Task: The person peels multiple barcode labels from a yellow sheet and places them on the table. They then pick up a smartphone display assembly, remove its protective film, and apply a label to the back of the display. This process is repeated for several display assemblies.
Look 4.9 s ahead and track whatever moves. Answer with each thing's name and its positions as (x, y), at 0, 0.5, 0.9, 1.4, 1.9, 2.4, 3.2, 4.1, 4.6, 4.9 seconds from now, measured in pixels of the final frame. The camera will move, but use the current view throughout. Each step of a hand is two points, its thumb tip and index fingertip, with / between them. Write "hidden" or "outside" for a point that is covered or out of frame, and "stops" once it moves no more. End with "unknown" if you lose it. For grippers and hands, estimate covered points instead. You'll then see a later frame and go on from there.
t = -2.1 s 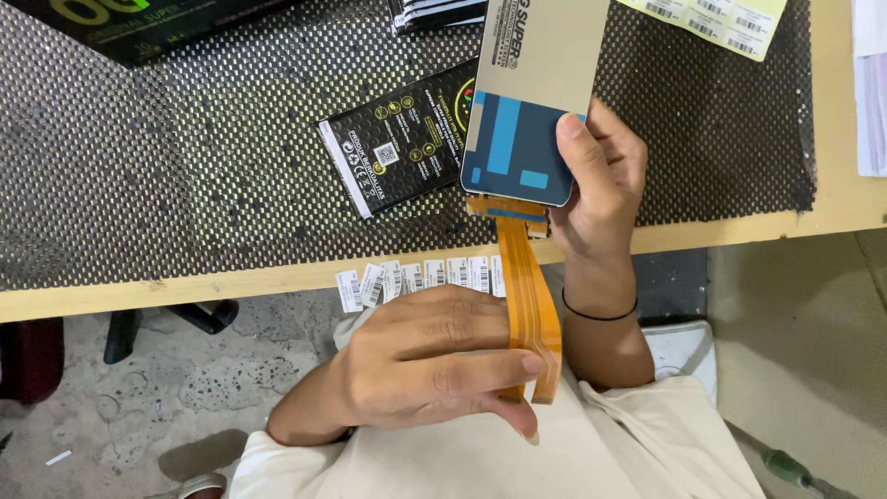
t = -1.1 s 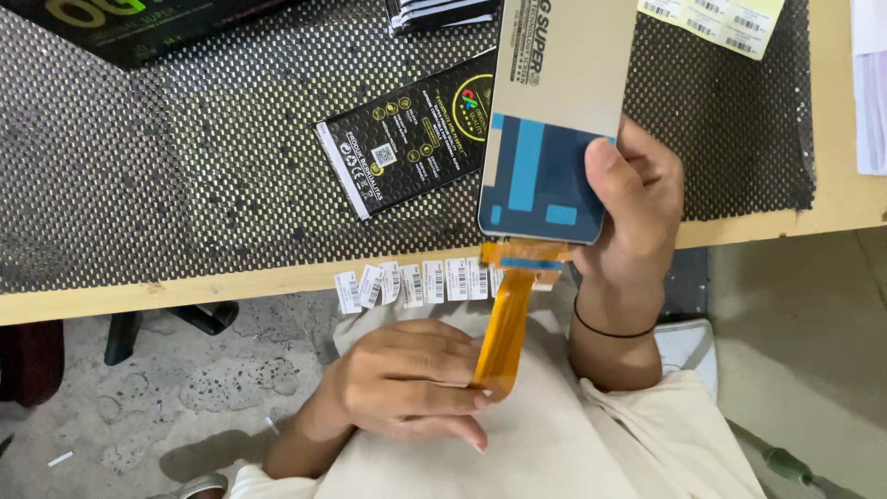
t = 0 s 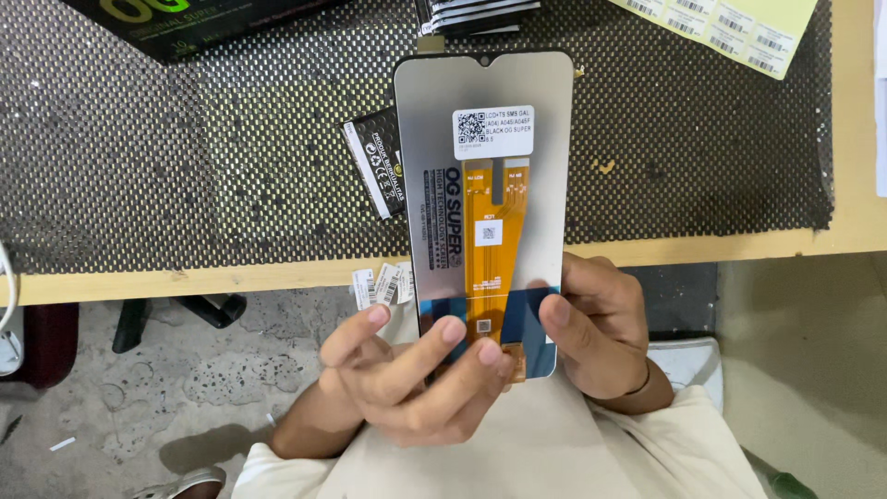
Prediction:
phone display assembly with orange flex cable: (484, 215) (466, 257) (483, 209) (507, 187) (397, 146) (468, 157) (430, 223) (505, 220) (525, 260) (518, 251)
clear printed protective film: hidden hidden hidden (507, 187) (456, 332) (568, 318) (489, 368) (551, 251) (542, 214) (526, 211)
left hand: (507, 370)/(502, 371) (499, 354)/(508, 341) (435, 303)/(442, 288) (467, 295)/(438, 229) (433, 279)/(413, 276) (460, 308)/(381, 209) (403, 343)/(384, 268) (451, 314)/(453, 226) (428, 233)/(472, 213) (408, 214)/(460, 201)
right hand: (553, 312)/(536, 324) (533, 281)/(532, 315) (543, 293)/(503, 223) (618, 141)/(626, 129) (539, 397)/(547, 398) (692, 297)/(715, 291) (615, 375)/(626, 370) (690, 264)/(727, 231) (704, 181)/(730, 158) (695, 183)/(727, 170)

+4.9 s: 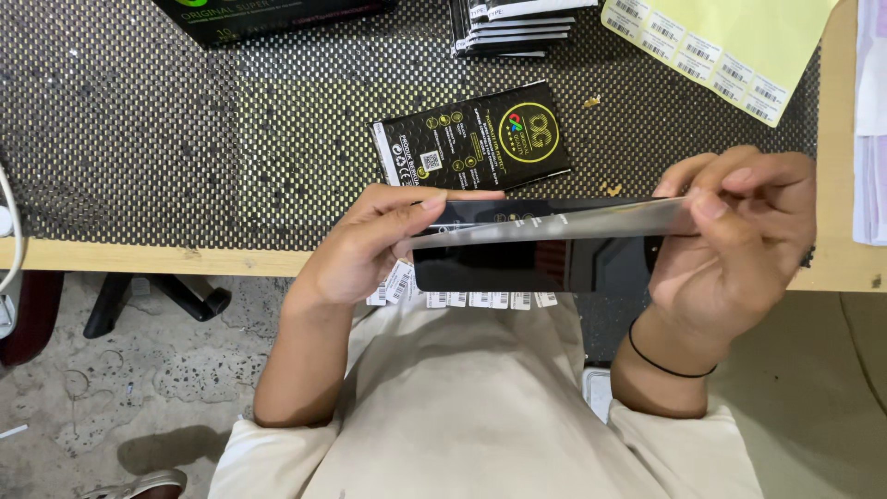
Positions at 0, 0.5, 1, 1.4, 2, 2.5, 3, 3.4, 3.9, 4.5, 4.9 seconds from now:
phone display assembly with orange flex cable: (541, 256) (547, 239) (540, 226) (536, 204) (548, 214) (568, 261) (583, 314) (447, 229) (511, 261) (539, 265) (552, 278)
white barcode label: (546, 298) (546, 298) (546, 298) (546, 298) (546, 298) (546, 298) (546, 298) (546, 298) (610, 287) (560, 263) (566, 271)
clear printed protective film: (547, 222) (553, 254) (563, 254) (536, 204) (548, 214) (568, 261) hidden hidden hidden hidden hidden
left hand: (441, 212)/(488, 206) (450, 248)/(488, 235) (452, 262)/(482, 255) (436, 260)/(477, 232) (454, 271)/(494, 245) (437, 266)/(479, 266) (548, 356)/(566, 317) (464, 312)/(434, 226) (497, 321)/(491, 249) (527, 324)/(528, 269) (539, 334)/(545, 263)
right hand: (709, 208)/(738, 199) (703, 250)/(743, 232) (701, 275)/(755, 262) (629, 268)/(625, 253) (589, 240)/(654, 176) (668, 267)/(702, 233) (623, 282)/(627, 269) (535, 321)/(533, 276) (572, 307)/(628, 319) (545, 269)/(619, 228) (542, 283)/(591, 203)

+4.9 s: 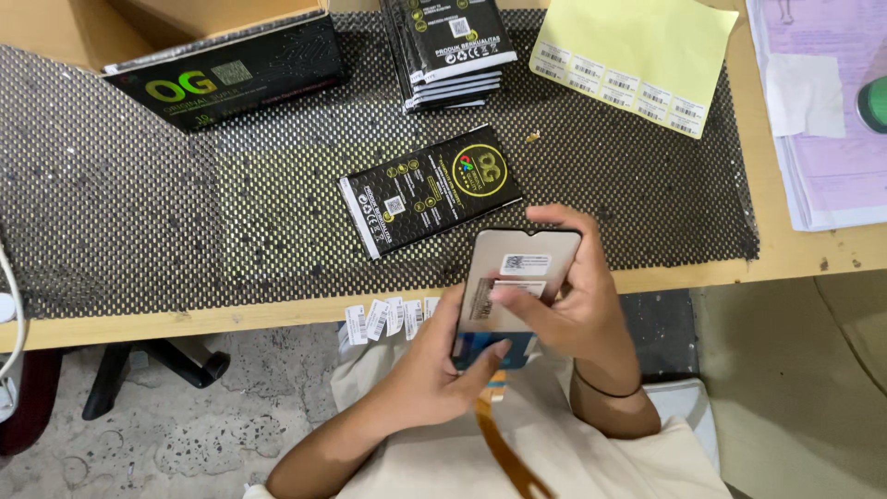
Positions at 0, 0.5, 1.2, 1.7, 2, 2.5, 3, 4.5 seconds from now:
phone display assembly with orange flex cable: (510, 298) (556, 242) (505, 203) (497, 196) (495, 211) (475, 200) (552, 153) (532, 139)
white barcode label: (518, 290) (586, 220) (515, 188) (508, 162) (510, 175) (484, 173) (580, 108) hidden
left hand: (507, 352)/(503, 285) (455, 338)/(470, 267) (483, 346)/(489, 324) (466, 345)/(484, 354) (452, 360)/(448, 384) (494, 343)/(497, 350) (479, 349)/(496, 325) (514, 442)/(519, 396)
right hand: (499, 303)/(534, 226) (600, 232)/(639, 175) (531, 243)/(534, 182) (507, 215)/(505, 183) (511, 230)/(510, 197) (490, 230)/(485, 204) (568, 161)/(566, 134) (559, 130)/(559, 138)

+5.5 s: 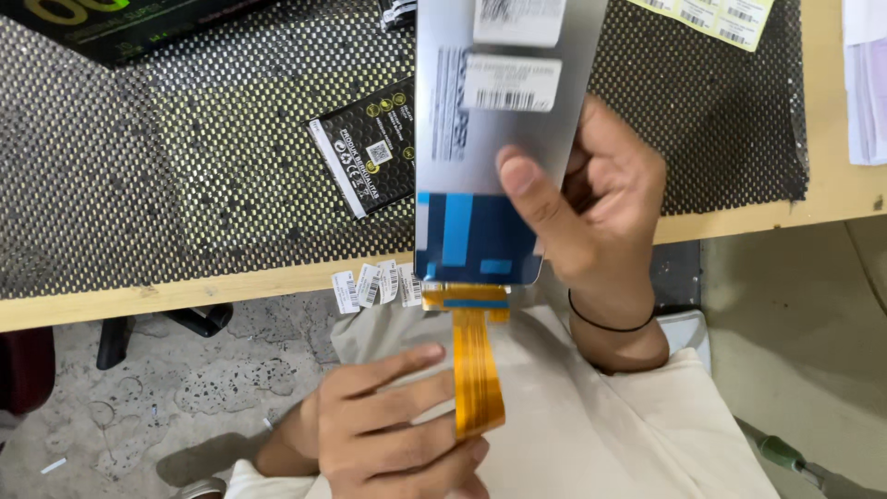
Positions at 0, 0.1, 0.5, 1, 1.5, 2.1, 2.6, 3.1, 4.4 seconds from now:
phone display assembly with orange flex cable: (499, 125) (486, 140) (512, 189) (460, 223) (449, 246) (637, 153) (718, 132) (668, 139) hidden
black OG bubble pouch: (371, 150) (371, 150) (371, 150) (371, 150) (371, 150) (429, 125) (437, 184) (443, 210) outside
white barcode label: (511, 83) (495, 114) (534, 179) (489, 169) hidden hidden hidden hidden hidden
left hand: outside/(483, 445) (511, 459)/(492, 433) (513, 346)/(516, 398) (508, 377)/(506, 371) (503, 363)/(482, 333) (460, 245)/(405, 119) (454, 251)/(401, 128) (455, 247)/(396, 151) (460, 82)/outside
right hand: (509, 166)/(507, 122) (504, 191)/(499, 145) (568, 233)/(532, 199) (518, 232)/(497, 241) (478, 216)/(486, 243) (688, 132)/(782, 86) (788, 144)/outside (704, 158)/(815, 133) (527, 196)/(519, 163)

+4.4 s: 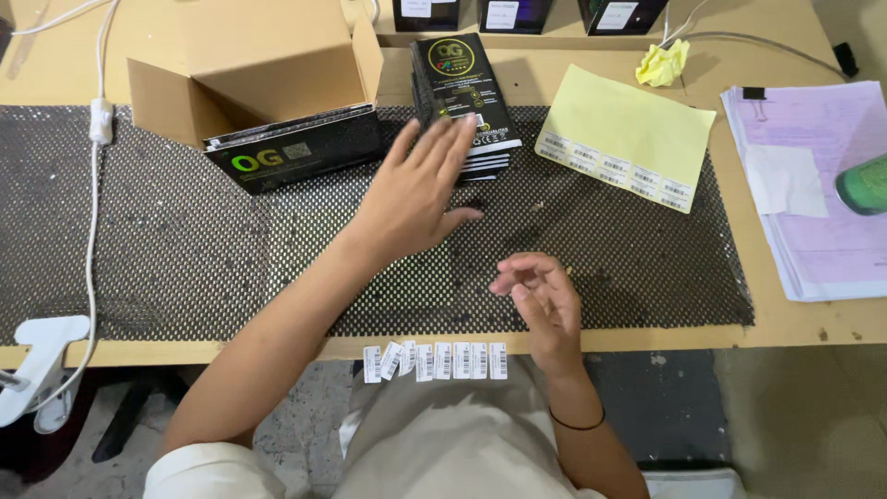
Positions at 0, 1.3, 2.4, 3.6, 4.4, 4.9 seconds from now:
black OG bubble pouch: (463, 91) (460, 135) stops
phone display assembly with orange flex cable: hidden hidden (500, 273) (491, 238) (556, 222) (525, 206)
black OG bubble pouch: hidden (424, 299) (374, 249) stops
left hand: (478, 220)/(473, 127) (456, 305)/(494, 291) (481, 363)/(471, 329) (478, 359)/(486, 377) (474, 387)/(481, 348) (492, 432)/(497, 412)
right hand: (522, 297)/(517, 274) (515, 312)/(504, 299) (524, 324)/(526, 307) (514, 301)/(516, 317) (567, 269)/(563, 259) (549, 246)/(546, 256)

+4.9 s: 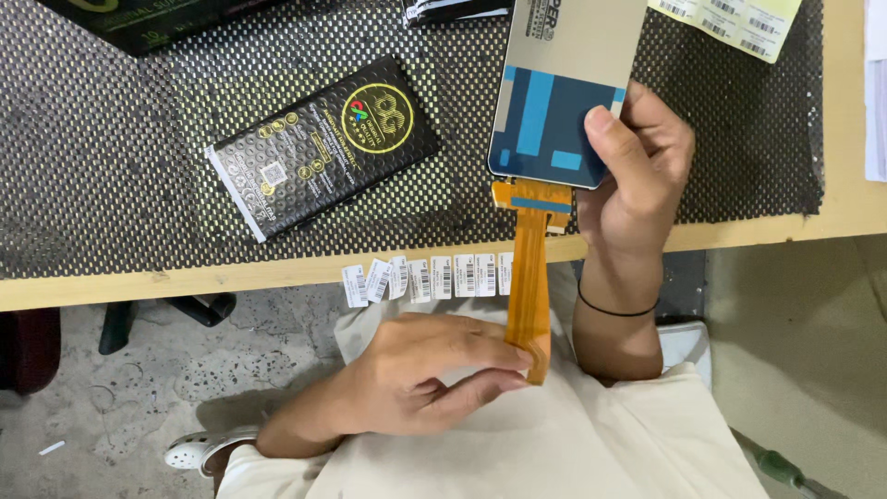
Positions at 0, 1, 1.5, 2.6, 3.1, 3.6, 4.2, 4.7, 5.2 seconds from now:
phone display assembly with orange flex cable: (571, 55) (561, 65) (563, 75) (503, 178) (470, 210) (471, 206) (446, 170) (535, 183) (429, 116)
clear printed protective film: hidden hidden hidden hidden hidden hidden (446, 170) (523, 199) (545, 307)
left hand: (515, 392)/(522, 369) (538, 444)/(546, 398) (500, 427)/(509, 388) (510, 381)/(505, 407) (505, 389)/(511, 363) (490, 306)/(499, 275) (359, 239)/(354, 218) (501, 291)/(491, 260) (440, 270)/(359, 199)
right hand: (598, 123)/(589, 139) (595, 133)/(572, 101) (595, 144)/(573, 136) (571, 309)/(540, 314) (543, 309)/(518, 299) (530, 228)/(516, 248) (572, 166)/(580, 135) (555, 197)/(562, 211) (703, 310)/(703, 304)

